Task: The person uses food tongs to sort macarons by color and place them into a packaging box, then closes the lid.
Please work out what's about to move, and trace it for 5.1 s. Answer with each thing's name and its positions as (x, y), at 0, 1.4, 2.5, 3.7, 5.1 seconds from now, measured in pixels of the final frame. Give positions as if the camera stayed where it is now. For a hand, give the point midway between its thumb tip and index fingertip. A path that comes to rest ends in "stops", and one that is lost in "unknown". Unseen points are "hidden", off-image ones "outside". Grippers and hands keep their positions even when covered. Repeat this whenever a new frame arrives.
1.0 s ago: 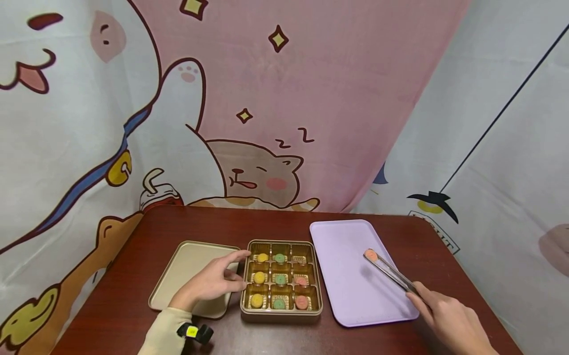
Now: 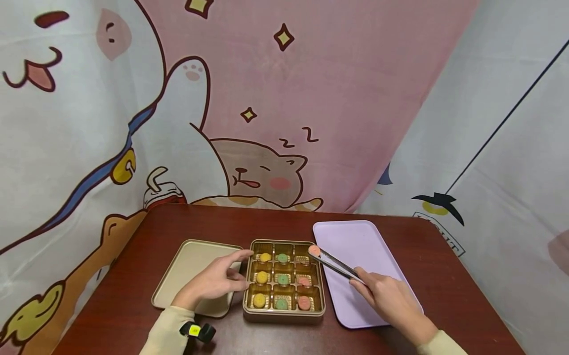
metal food tongs: (349, 273) (341, 269) (404, 271) (439, 286) (429, 280)
pink macaron: (315, 251) (306, 259) stops
right hand: (360, 281) (352, 276) (418, 283) (455, 305) (435, 273)

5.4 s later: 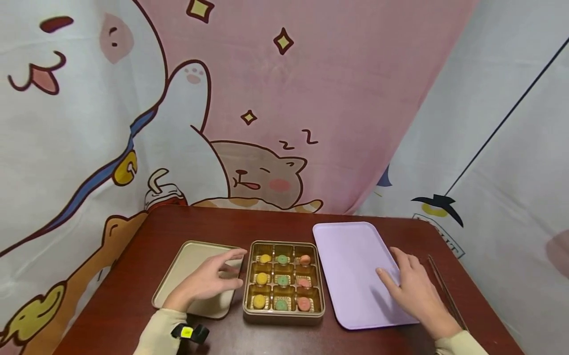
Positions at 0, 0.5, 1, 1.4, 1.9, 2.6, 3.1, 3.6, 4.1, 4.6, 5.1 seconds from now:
gold square tin lid: (199, 278) (199, 278) (199, 278) (199, 278) (202, 276) (198, 273) (200, 264) (210, 264) (225, 265) (273, 265) (287, 268)
left hand: (251, 267) (219, 267) (182, 265) (179, 266) (186, 266) (176, 260) (175, 252) (185, 250) (200, 253) (246, 254) (255, 259)
right hand: (392, 260) (325, 253) (261, 262) (246, 266) (246, 266) (246, 265) (243, 265) (250, 256) (267, 258) (314, 259) (329, 257)

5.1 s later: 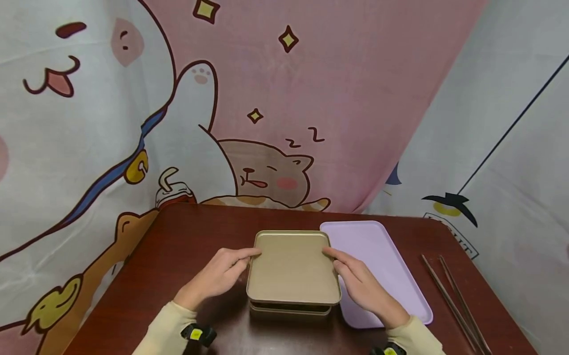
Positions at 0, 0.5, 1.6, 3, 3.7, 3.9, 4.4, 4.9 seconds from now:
gold square tin lid: (293, 266) (291, 249) (290, 270) stops
left hand: (261, 256) (258, 254) (265, 247) (265, 252) (286, 252) (285, 252) (284, 253) (285, 270)
right hand: (335, 255) (336, 261) (329, 254) (327, 259) (309, 254) (309, 256) (309, 256) (305, 273)

